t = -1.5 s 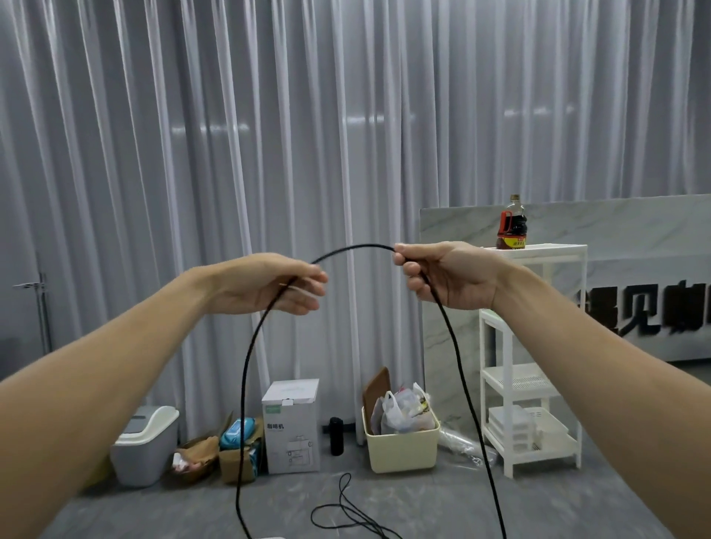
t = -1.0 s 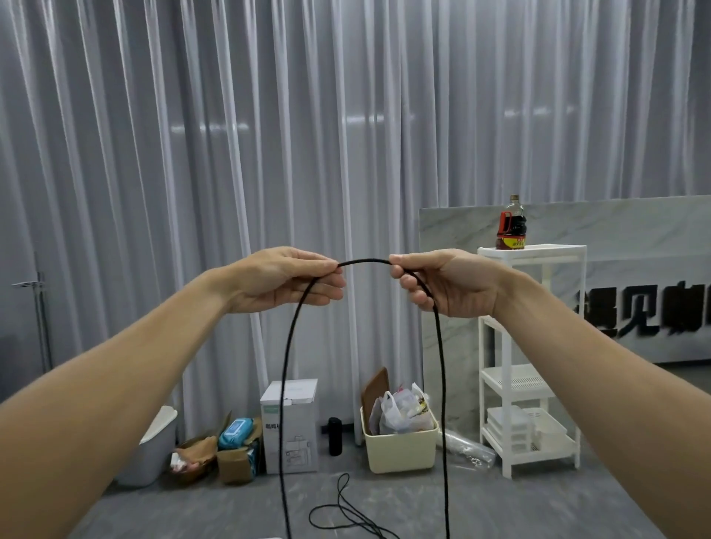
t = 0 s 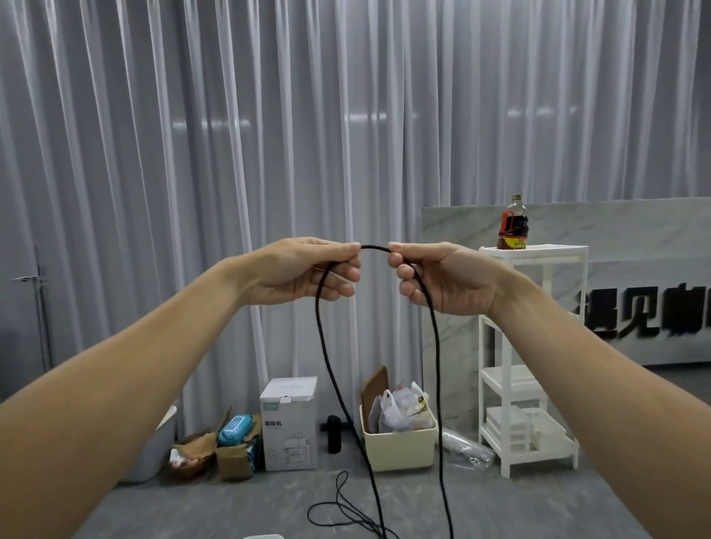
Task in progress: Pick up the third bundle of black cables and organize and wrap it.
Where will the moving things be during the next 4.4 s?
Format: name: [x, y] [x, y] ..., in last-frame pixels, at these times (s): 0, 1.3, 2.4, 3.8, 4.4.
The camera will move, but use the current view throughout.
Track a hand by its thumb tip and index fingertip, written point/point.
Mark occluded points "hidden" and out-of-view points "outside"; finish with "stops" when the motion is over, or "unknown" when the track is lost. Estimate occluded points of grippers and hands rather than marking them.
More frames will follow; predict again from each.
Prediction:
black cable: [374, 247] [352, 254] [339, 270] [347, 265] [304, 359]
left hand: [360, 247]/[361, 267] [291, 255]/[290, 269] [304, 259]/[309, 277] [333, 260]/[337, 266] [347, 318]/[347, 331]
right hand: [391, 247]/[394, 259] [421, 249]/[422, 274] [383, 287]/[384, 299] [376, 284]/[334, 303] [346, 293]/[326, 255]

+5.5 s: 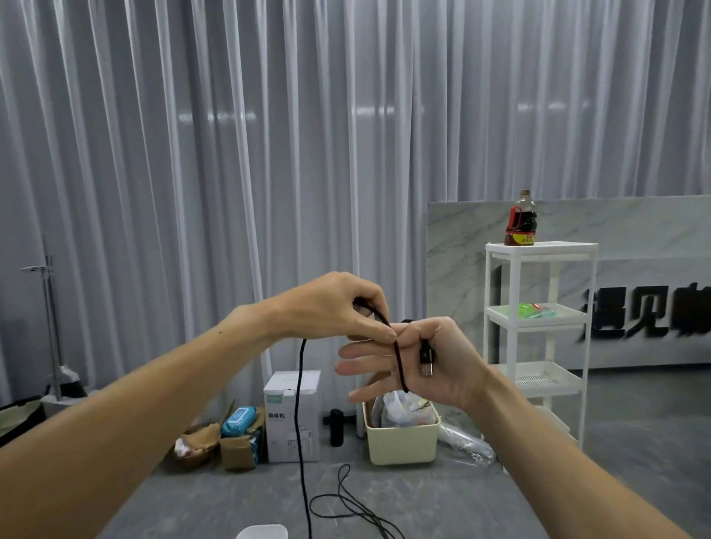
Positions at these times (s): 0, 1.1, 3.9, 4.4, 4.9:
black cable: [396, 347] [405, 369] [415, 340] [422, 412] [413, 502]
left hand: [398, 332]/[386, 328] [371, 341]/[378, 334] [381, 346]/[422, 377] [398, 368]/[406, 388] unknown
right hand: [394, 351]/[345, 345] [363, 310]/[317, 308] [466, 265]/[412, 255] [406, 342]/[353, 406] [419, 407]/[328, 452]

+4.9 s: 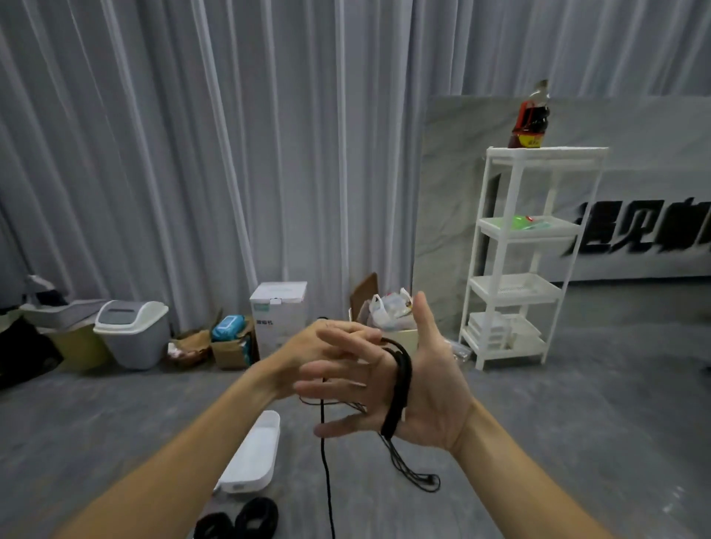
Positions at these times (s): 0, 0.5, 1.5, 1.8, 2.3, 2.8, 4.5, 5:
black cable: [400, 387] [393, 442] [408, 453] [395, 478] [387, 495] [405, 472] [388, 483] [407, 462]
right hand: [412, 293]/[307, 340] [416, 376]/[353, 379] [419, 409]/[391, 410] [389, 429]/[357, 480] [376, 434]/[331, 500] [417, 415]/[367, 417] [389, 424]/[339, 453] [424, 415]/[387, 411]

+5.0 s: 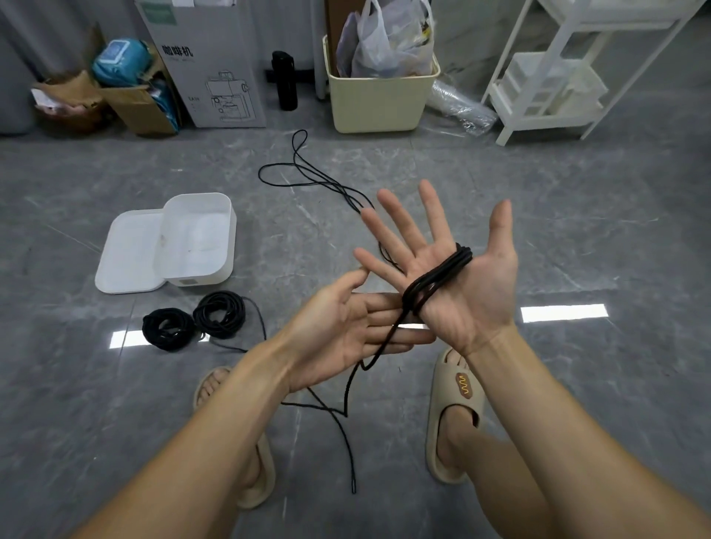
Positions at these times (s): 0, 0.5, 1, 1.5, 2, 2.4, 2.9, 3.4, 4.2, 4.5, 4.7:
black cable: [434, 279] [442, 269] [411, 307] [387, 374] [426, 297] [432, 275] [430, 276] [392, 326] [406, 300] [404, 305] [402, 304]
left hand: [377, 270]/[413, 305] [370, 275]/[419, 312] [404, 325]/[410, 342] [372, 259]/[353, 321] [402, 322]/[417, 311] [378, 330]/[417, 306] [396, 325]/[411, 343] [361, 290]/[373, 305] [363, 283]/[359, 296] [355, 268]/[361, 284] [329, 251]/[345, 243]
right hand: [486, 197]/[401, 188] [508, 186]/[435, 173] [409, 220]/[359, 244] [350, 272]/[313, 438] [447, 199]/[349, 206] [468, 194]/[412, 182] [451, 208]/[446, 188] [363, 264]/[354, 328] [376, 284]/[388, 302] [360, 286]/[382, 312] [357, 287]/[379, 306]

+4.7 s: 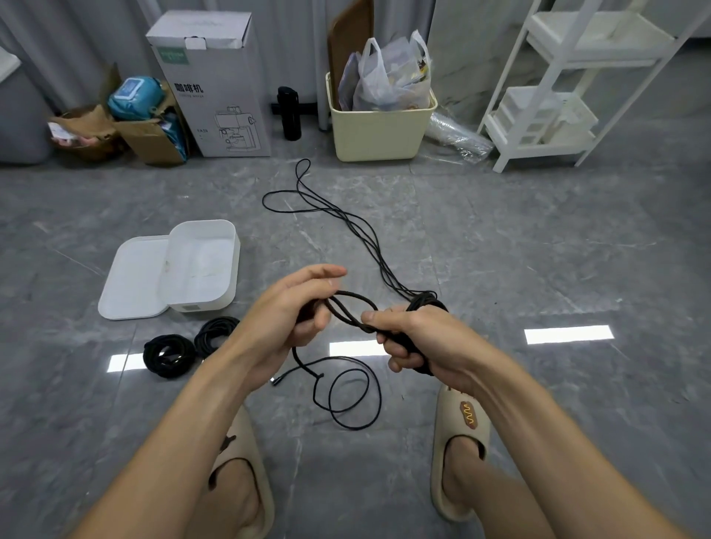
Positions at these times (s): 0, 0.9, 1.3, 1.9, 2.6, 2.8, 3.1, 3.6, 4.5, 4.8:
black cable: [404, 337] [402, 344] [415, 320] [402, 324] [427, 312] [425, 314] [427, 300] [426, 307] [386, 389] [420, 326]
left hand: [332, 284]/[347, 276] [363, 331]/[371, 343] [347, 279]/[358, 283] [327, 283]/[339, 275] [368, 305]/[363, 313] [348, 290]/[338, 323] [326, 307]/[310, 335] [361, 307]/[374, 292] [372, 307]/[389, 304] [386, 320]/[404, 352]
right hand: [360, 318]/[381, 338] [379, 281]/[380, 301] [386, 276]/[367, 284] [361, 307]/[348, 315] [384, 313]/[388, 332] [383, 320]/[394, 337] [375, 313]/[381, 322] [374, 302]/[382, 308] [324, 359]/[289, 434] [411, 252]/[356, 234]

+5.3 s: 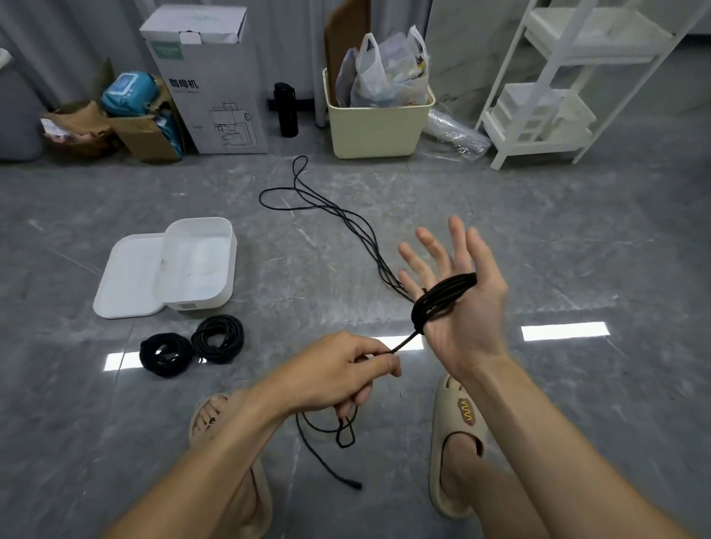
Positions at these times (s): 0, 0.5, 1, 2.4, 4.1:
black cable: [441, 297] [426, 311] [402, 367] [437, 315] [403, 345]
left hand: [397, 356]/[401, 373] [385, 348]/[382, 355] [381, 328]/[350, 332] [377, 339]/[416, 307] [362, 346]/[369, 340]
right hand: [461, 230]/[446, 211] [380, 289]/[378, 262] [354, 299]/[298, 389] [428, 241]/[392, 217] [428, 240]/[316, 258]

